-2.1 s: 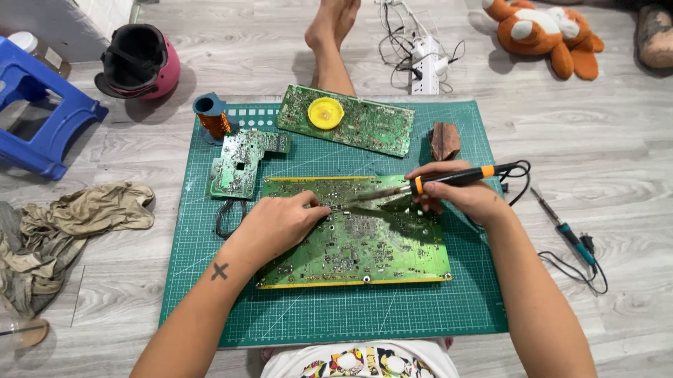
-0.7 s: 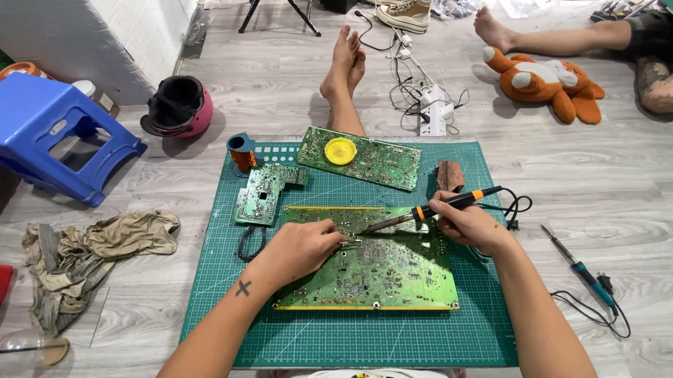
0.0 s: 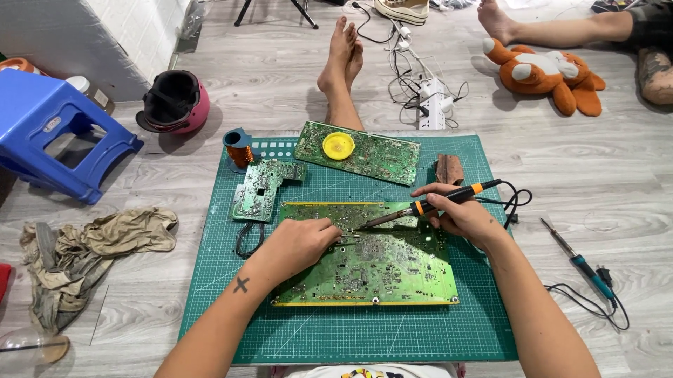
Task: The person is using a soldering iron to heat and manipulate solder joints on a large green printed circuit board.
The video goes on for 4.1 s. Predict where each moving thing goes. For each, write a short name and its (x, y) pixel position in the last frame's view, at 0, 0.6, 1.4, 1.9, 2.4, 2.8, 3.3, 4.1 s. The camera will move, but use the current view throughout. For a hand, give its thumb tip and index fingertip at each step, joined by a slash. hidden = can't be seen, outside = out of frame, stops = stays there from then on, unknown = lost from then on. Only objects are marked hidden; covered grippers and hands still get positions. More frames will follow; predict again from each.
left hand: (336, 233)/(327, 238) (343, 246)/(336, 241) (338, 244)/(328, 244) (333, 238)/(322, 239) (327, 235)/(321, 232) (329, 233)/(321, 232) stops
right hand: (430, 195)/(415, 193) (429, 197)/(415, 195) (427, 194)/(412, 186) (423, 205)/(411, 192) (429, 200)/(419, 199) (429, 199)/(418, 198) (425, 207)/(415, 201) (421, 211)/(413, 204)

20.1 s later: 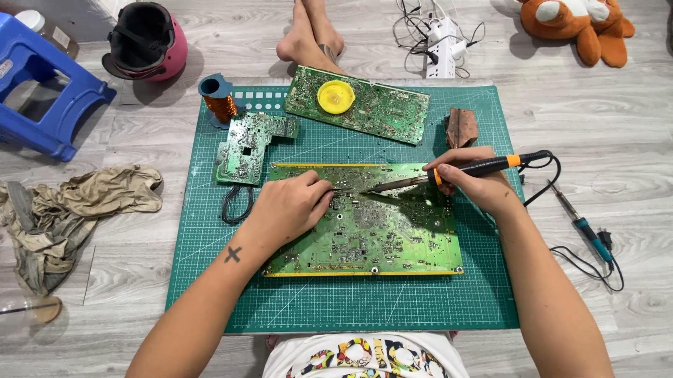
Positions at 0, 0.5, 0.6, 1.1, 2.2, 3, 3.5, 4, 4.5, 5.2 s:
thin metal tweezers: (338, 191) (338, 195) (340, 195) (353, 208) (349, 213) (339, 193) stops
left hand: (328, 192)/(322, 191) (327, 190)/(328, 194) (327, 190)/(328, 193) (340, 206)/(339, 205) (339, 202)/(334, 209) (329, 192)/(326, 193) stops

